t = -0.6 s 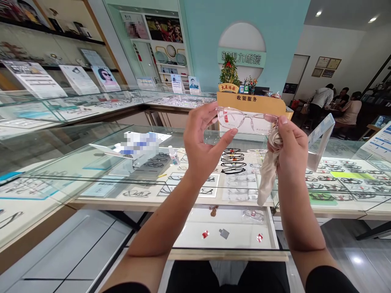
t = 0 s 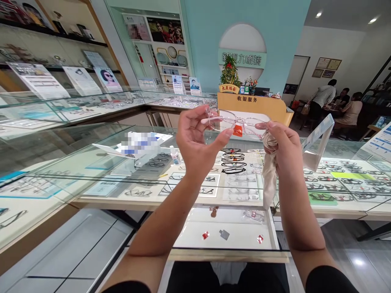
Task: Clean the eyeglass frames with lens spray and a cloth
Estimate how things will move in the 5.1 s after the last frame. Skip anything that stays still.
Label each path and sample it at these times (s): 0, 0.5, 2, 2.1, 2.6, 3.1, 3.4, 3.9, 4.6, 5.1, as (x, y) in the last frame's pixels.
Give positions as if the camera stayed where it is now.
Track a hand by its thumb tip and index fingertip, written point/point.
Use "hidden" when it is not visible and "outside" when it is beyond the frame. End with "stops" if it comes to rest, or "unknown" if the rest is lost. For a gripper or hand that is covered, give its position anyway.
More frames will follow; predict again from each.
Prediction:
clear pink eyeglasses with red tag: (239, 123) (244, 128) (255, 130) (256, 132) (257, 155) (259, 162) (256, 162) (256, 162) hidden hidden
clear round eyeglasses with green tag: hidden hidden hidden hidden hidden hidden (256, 152) (256, 152) (238, 136) (233, 148)
beige cleaning cloth: (269, 169) (265, 156) (271, 167) (277, 168) (274, 174) hidden hidden hidden (259, 140) (255, 158)
left hand: (232, 132)/(207, 108) (225, 121)/(226, 120) (249, 140)/(243, 149) (238, 140)/(230, 144) (212, 139)/(208, 139) (209, 135)/(207, 136) (209, 134)/(208, 135) (213, 134)/(211, 136) (229, 140)/(222, 148) (241, 152)/(229, 159)
right hand: (267, 117)/(255, 128) (242, 144)/(241, 121) (252, 139)/(252, 139) (256, 137)/(258, 138) (264, 155)/(261, 154) (264, 161)/(260, 159) (263, 155)/(261, 153) (262, 156)/(258, 155) (247, 134)/(242, 134) (239, 143)/(229, 144)

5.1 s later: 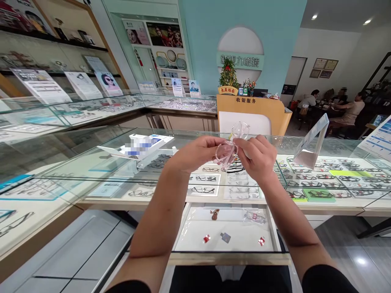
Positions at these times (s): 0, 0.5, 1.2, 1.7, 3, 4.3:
clear round eyeglasses with green tag: (232, 146) (232, 137) (243, 138) (241, 137) (260, 130) (242, 132)
beige cleaning cloth: (254, 155) (250, 176) (263, 172) (254, 174) (261, 166) (243, 157)
small white spray bottle: (175, 151) (175, 151) (175, 151) (175, 151) (175, 151) (209, 128)
left hand: (240, 149)/(229, 157) (236, 142)/(227, 144) (207, 122)/(201, 122) (239, 150)/(241, 139) (174, 116)/(174, 118) (196, 111)/(214, 133)
right hand: (238, 142)/(229, 143) (239, 133)/(238, 140) (245, 141)/(248, 146) (243, 134)/(240, 140) (255, 130)/(259, 137) (242, 134)/(244, 136)

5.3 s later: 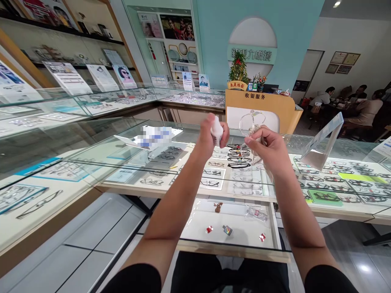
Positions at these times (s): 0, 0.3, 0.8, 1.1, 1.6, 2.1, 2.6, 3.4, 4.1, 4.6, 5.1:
clear round eyeglasses with green tag: (252, 134) (248, 137) (252, 129) (255, 128) (240, 135) (241, 134) (245, 132) (255, 134) (246, 139) stops
beige cleaning cloth: (260, 155) (259, 151) (257, 160) (260, 159) (247, 158) (244, 156) (242, 150) (234, 133) (242, 129) (242, 130) (243, 126)
small white spray bottle: (217, 130) (226, 132) (235, 142) (213, 129) (197, 148) stops
left hand: (213, 109)/(221, 139) (237, 122)/(222, 142) (246, 139)/(227, 148) (217, 129)/(214, 131) (200, 151)/(199, 150) (199, 146)/(191, 143) (226, 130)/(227, 139) (235, 122)/(230, 129) (248, 128)/(240, 132) (243, 124)/(244, 123) (248, 124)/(235, 135)
right hand: (241, 136)/(251, 144) (235, 143)/(247, 148) (245, 129)/(252, 139) (250, 127)/(255, 136) (240, 137)/(244, 141) (248, 135)/(246, 141) (248, 132)/(248, 139) (253, 132)/(260, 138) (236, 141)/(246, 145) (234, 142)/(241, 143) (236, 138)/(241, 142)

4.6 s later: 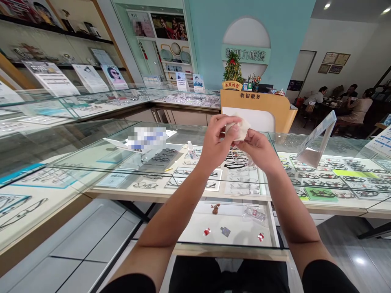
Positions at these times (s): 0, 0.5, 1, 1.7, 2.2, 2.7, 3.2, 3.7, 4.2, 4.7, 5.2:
clear round eyeglasses with green tag: (241, 142) (243, 141) (240, 145) (245, 145) (264, 127) (264, 128) (244, 131) (238, 136) (239, 135) (239, 137) (240, 133)
beige cleaning cloth: (238, 129) (239, 126) (236, 130) (231, 131) (225, 131) (209, 128) (225, 147) (233, 148) (236, 147) (235, 141) (235, 149)
left hand: (238, 124)/(240, 122) (243, 124)/(231, 135) (243, 133)/(236, 126) (232, 121)/(230, 128) (217, 109)/(216, 126) (210, 100)/(215, 118) (226, 119)/(220, 133) (232, 122)/(224, 130) (239, 128)/(230, 127) (243, 134)/(238, 128) (243, 129)/(234, 137)
right hand: (230, 142)/(237, 143) (231, 138)/(237, 142) (229, 142)/(229, 142) (239, 131)/(242, 140) (264, 120)/(265, 130) (261, 122)/(264, 131) (242, 131)/(250, 140) (235, 140)/(242, 147) (235, 136)/(242, 143) stops

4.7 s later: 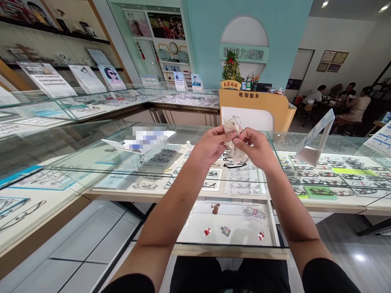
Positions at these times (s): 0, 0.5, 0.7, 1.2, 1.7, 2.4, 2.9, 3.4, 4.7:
clear round eyeglasses with green tag: (238, 136) (238, 132) (238, 132) (238, 137) (238, 138) (251, 125) (251, 127) (254, 127) (249, 121)
beige cleaning cloth: (233, 140) (234, 148) (235, 144) (235, 138) (230, 141) (238, 141) (228, 136) (233, 138) (240, 155)
left hand: (241, 133)/(236, 127) (242, 128)/(233, 136) (241, 130)/(235, 130) (243, 134)/(236, 130) (232, 121)/(227, 122) (239, 128)/(236, 122) (220, 126)/(225, 111) (218, 123)/(225, 121) (250, 143)/(241, 144)
right hand: (229, 137)/(241, 145) (231, 135)/(242, 142) (229, 136)/(241, 144) (230, 140)/(241, 145) (235, 134)/(244, 141) (247, 122)/(253, 131) (248, 122)/(253, 132) (252, 121)/(256, 132) (248, 126)/(251, 134)

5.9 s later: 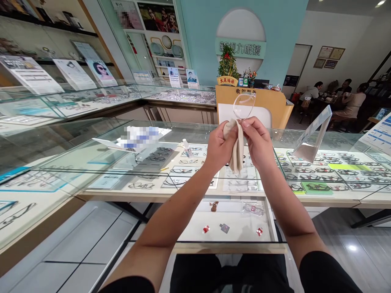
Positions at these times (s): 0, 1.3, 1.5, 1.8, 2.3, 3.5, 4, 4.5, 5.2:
clear round eyeglasses with green tag: (243, 116) (234, 123) (232, 123) (243, 119) (235, 109) (235, 110) (238, 107) (236, 109) (236, 111)
beige cleaning cloth: (236, 146) (212, 129) (216, 133) (211, 132) (196, 124) (201, 125) (203, 123) (203, 124) (203, 131)
left hand: (243, 122)/(237, 133) (239, 137)/(224, 108) (243, 143)/(228, 109) (240, 134)/(219, 104) (225, 118)/(202, 98) (229, 119)/(204, 102) (228, 120)/(206, 97) (230, 119)/(206, 96) (226, 122)/(196, 94)
right hand: (241, 119)/(242, 129) (247, 123)/(249, 129) (248, 125)/(247, 132) (252, 126)/(254, 114) (252, 125)/(263, 105) (252, 123)/(259, 105) (254, 121)/(267, 102) (252, 124)/(266, 101) (266, 118)/(263, 99)

